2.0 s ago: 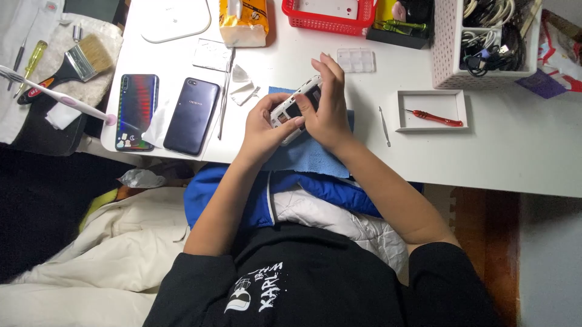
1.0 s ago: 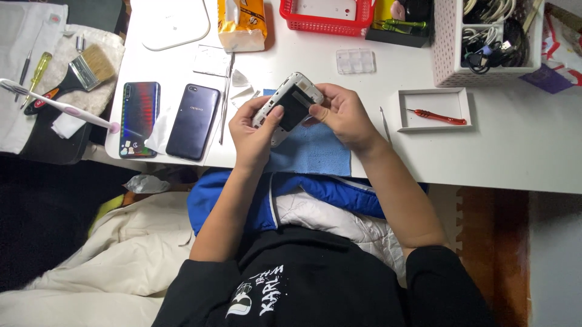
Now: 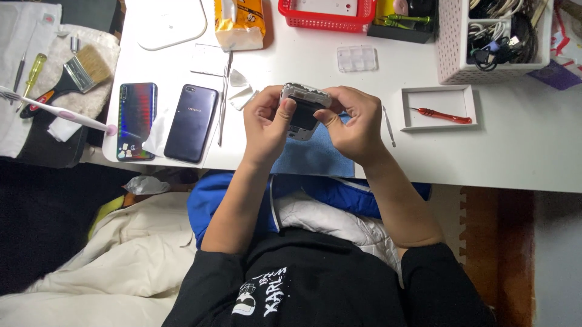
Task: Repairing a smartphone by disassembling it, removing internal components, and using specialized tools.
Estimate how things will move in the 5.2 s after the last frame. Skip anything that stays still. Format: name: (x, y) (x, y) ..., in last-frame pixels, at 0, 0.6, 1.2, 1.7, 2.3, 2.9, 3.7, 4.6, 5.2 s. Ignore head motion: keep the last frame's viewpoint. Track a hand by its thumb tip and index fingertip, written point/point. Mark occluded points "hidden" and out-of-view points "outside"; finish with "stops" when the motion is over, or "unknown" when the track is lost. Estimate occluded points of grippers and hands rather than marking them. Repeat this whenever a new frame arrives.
white smartphone: (304, 111) (310, 111) (316, 114) (317, 114) (319, 117) (317, 117) (319, 118) (316, 120) (314, 127)
left hand: (293, 96)/(298, 91) (297, 97)/(302, 90) (299, 111)/(305, 105) (307, 115)/(310, 108) (309, 115)/(312, 110) (310, 116)/(312, 112) (313, 119)/(314, 106) (317, 118)/(320, 112) (327, 128)/(318, 121)
right hand: (312, 109)/(315, 97) (331, 97)/(326, 82) (331, 107)/(323, 99) (331, 114)/(324, 101) (333, 112)/(329, 104) (331, 113)/(332, 110) (322, 120)/(329, 107) (330, 140)/(343, 82) (331, 117)/(318, 121)

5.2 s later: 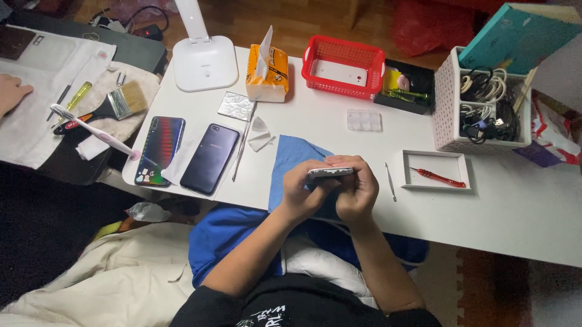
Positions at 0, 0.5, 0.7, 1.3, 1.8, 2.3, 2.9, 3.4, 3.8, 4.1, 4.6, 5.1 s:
white smartphone: (329, 175) (315, 165) (318, 165) (320, 166) (344, 165) (326, 176) (320, 172) (319, 175) (321, 175) (321, 175) (321, 175) (316, 173)
white phone back cover: (340, 74) (340, 74) (340, 74) (340, 74) (340, 74) (340, 74) (340, 74) (340, 74) (340, 74) (340, 74) (360, 40) (317, 171)
left hand: (340, 178)/(333, 170) (311, 155)/(310, 151) (320, 156)/(316, 149) (319, 162)/(314, 149) (312, 200)/(314, 192) (314, 201)/(315, 192) (319, 209)/(301, 200) (317, 205)/(308, 182) (317, 206)/(308, 182) (321, 208)/(308, 186) (320, 207)/(307, 185) (316, 204)/(314, 185)
right hand: (346, 168)/(333, 170) (327, 165)/(327, 156) (327, 163)/(327, 155) (335, 170)/(331, 163) (361, 164)/(355, 158) (341, 171)/(345, 154) (326, 178)/(320, 165) (334, 176)/(337, 165) (352, 145)/(345, 137) (341, 69)/(340, 52) (358, 37)/(371, 19) (320, 159)/(332, 137)

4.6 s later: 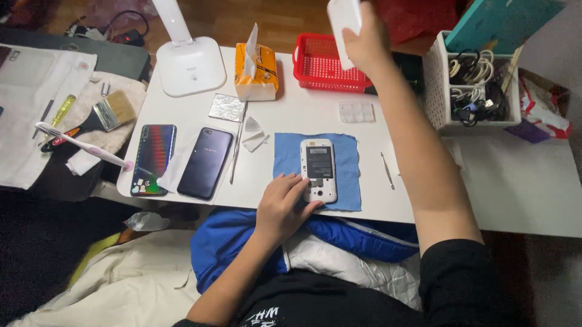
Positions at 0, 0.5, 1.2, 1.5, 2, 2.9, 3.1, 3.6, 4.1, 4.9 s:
white smartphone: (318, 171) (313, 169) (315, 171) (314, 172) (316, 174) (323, 163) (322, 153) (320, 150) (327, 143) (324, 146)
white phone back cover: (346, 31) (313, 166) (315, 170) (314, 171) (316, 173) (323, 161) (322, 150) hidden hidden hidden
left hand: (320, 202)/(306, 181) (316, 200)/(312, 181) (313, 199)/(316, 188) (318, 200)/(315, 196) (316, 202)/(319, 193) (317, 161)/(318, 157) (315, 153)/(310, 135) (304, 149)/(309, 145) (317, 163)/(319, 162) (312, 164)/(316, 198)
right hand: (344, 28)/(356, 8) (315, 154)/(325, 131) (317, 156)/(321, 137) (317, 157)/(319, 137) (321, 206)/(317, 181) (325, 164)/(326, 158) (325, 151)/(328, 147) (329, 160)/(337, 160) (325, 171)/(339, 193) (340, 167)/(327, 197)

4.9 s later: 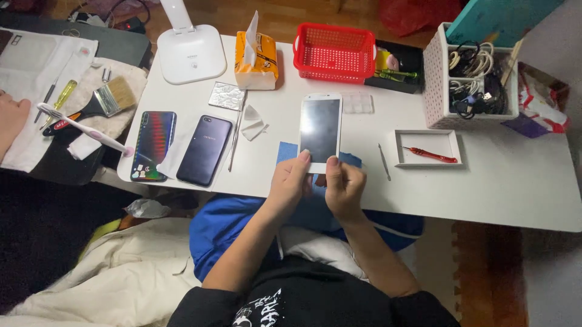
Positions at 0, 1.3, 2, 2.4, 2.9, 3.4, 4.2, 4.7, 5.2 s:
white smartphone: (320, 133) (341, 197) (335, 196) (306, 173) (300, 171) (303, 170) (309, 174) stops
white phone back cover: hidden hidden (331, 192) (304, 173) (298, 171) (300, 170) hidden hidden hidden
left hand: (308, 151)/(312, 185) (312, 177)/(335, 193) (323, 189)/(332, 194) (293, 151)/(313, 162) (284, 147)/(307, 160) (286, 149)/(307, 159) (291, 214)/(291, 199) (313, 218)/(318, 213) (311, 216)/(315, 214)
right hand: (336, 153)/(322, 184) (338, 213)/(321, 179) (348, 234)/(379, 168) (365, 201)/(381, 144) (303, 205)/(310, 174) (305, 200)/(310, 176) (311, 207)/(312, 183) (316, 196)/(308, 184) (318, 191)/(313, 176)

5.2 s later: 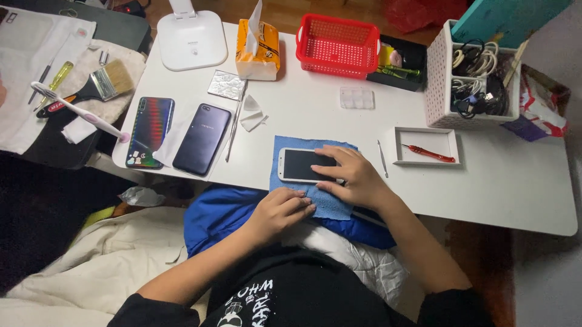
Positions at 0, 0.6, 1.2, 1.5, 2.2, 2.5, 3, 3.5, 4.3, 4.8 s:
blue cleaning cloth: (313, 179) (314, 176) (325, 158) (319, 173) (298, 218) (298, 217) (285, 228) (310, 189) (313, 199) (318, 191)
left hand: (309, 209)/(312, 208) (299, 202)/(304, 198) (312, 153)/(318, 136) (345, 176)/(351, 149) (329, 266)/(342, 183) (327, 260)/(331, 188) (331, 257)/(339, 199) (317, 239)/(321, 183) (302, 198)/(318, 189) (314, 169)/(307, 173)
right hand: (317, 184)/(313, 169) (319, 216)/(319, 187) (365, 81)/(360, 90) outside/(516, 20) (525, 324)/(398, 271) (430, 303)/(389, 268) (300, 263)/(270, 218) (288, 210)/(298, 168) (330, 199)/(328, 190) (342, 172)/(342, 160)

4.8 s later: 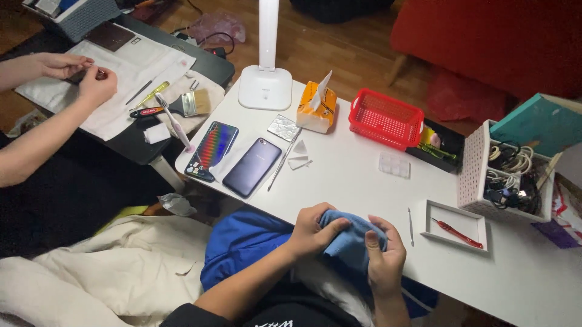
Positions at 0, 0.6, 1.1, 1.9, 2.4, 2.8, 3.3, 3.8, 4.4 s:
white smartphone: hidden (373, 261) hidden hidden hidden hidden hidden (363, 207) (345, 171)
white phone back cover: hidden hidden hidden hidden hidden hidden hidden (363, 207) (345, 169)
blue cleaning cloth: (351, 240) (363, 244) (371, 253) (373, 264) (369, 236) (367, 242) (358, 236) (345, 191) (351, 190)
left hand: (346, 221)/(339, 223) (357, 240)/(338, 245) (373, 248)/(360, 238) (371, 278)/(355, 260) (357, 246)/(352, 240) (358, 250)/(354, 244) (356, 226)/(341, 237) (329, 177)/(337, 186) (339, 168)/(344, 162)
right hand: (369, 230)/(370, 220) (401, 219)/(401, 213) (383, 232)/(391, 260) (374, 246)/(389, 265) (389, 238)/(385, 227) (376, 244)/(371, 233) (377, 232)/(366, 239) (354, 225)/(341, 246) (394, 214)/(381, 220)

